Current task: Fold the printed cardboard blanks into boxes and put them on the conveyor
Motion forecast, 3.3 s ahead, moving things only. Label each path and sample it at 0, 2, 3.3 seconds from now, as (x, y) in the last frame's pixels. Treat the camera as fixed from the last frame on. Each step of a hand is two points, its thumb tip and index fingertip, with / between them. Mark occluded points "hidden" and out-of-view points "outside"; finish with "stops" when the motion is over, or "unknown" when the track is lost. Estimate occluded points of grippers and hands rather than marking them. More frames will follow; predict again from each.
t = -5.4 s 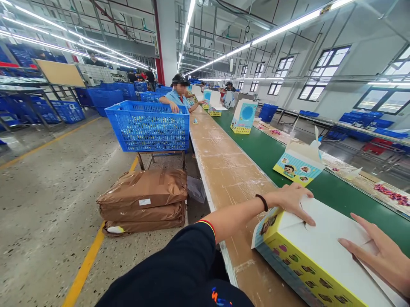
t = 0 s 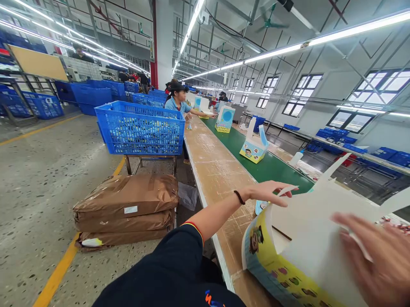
blue and yellow printed cardboard box: (314, 252) (310, 273) (270, 238)
left hand: (286, 206)/(298, 191) (284, 213)/(293, 209) (263, 195)/(261, 185)
right hand: (327, 231)/(321, 217) (340, 240)/(329, 242) (333, 251)/(325, 253)

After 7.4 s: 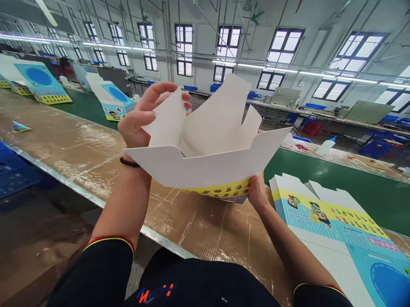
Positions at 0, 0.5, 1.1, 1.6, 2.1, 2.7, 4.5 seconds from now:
blue and yellow printed cardboard box: (208, 153) (196, 141) (212, 167) (230, 174) (229, 177) (225, 180) (216, 182)
left hand: (163, 120)/(178, 87) (178, 130)/(176, 112) (196, 149)/(202, 152) (205, 156)/(211, 143) (222, 160)/(218, 145) (215, 158)/(216, 145) (202, 155)/(201, 148)
right hand: (254, 176)/(250, 148) (232, 182)/(222, 187) (246, 163)/(251, 141) (233, 163)/(237, 169) (232, 165)/(234, 167) (242, 157)/(250, 143) (252, 161)/(255, 162)

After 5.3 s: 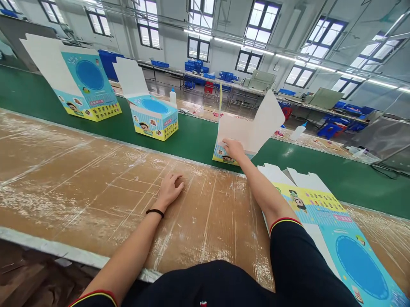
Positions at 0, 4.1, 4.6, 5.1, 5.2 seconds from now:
blue and yellow printed cardboard box: (243, 138) (146, 124) stops
blue and yellow printed cardboard box: (327, 235) (195, 196) (173, 206) (194, 203) (186, 210)
left hand: (181, 182)/(182, 178) (180, 146)/(188, 132) (168, 144)/(185, 144) (176, 150)/(179, 144) (165, 146)/(173, 143)

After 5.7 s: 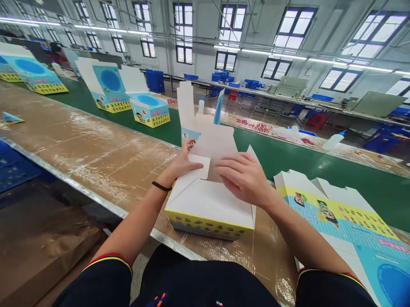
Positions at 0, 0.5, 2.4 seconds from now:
blue and yellow printed cardboard box: (213, 192) (209, 189) (197, 197)
left hand: (204, 165)/(197, 141) (200, 163)/(201, 146) (199, 168)/(200, 160)
right hand: (226, 170)/(216, 171) (224, 171)/(232, 149) (231, 181)/(229, 191)

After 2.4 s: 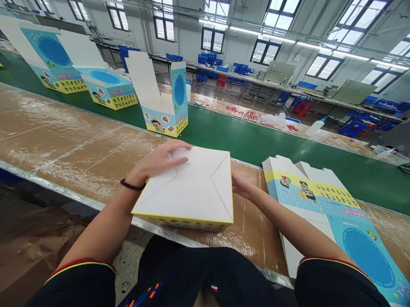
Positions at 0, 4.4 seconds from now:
blue and yellow printed cardboard box: (333, 223) (205, 156)
left hand: (188, 158)/(190, 150) (143, 98)/(164, 89)
right hand: (221, 170)/(220, 180) (242, 171)/(250, 134)

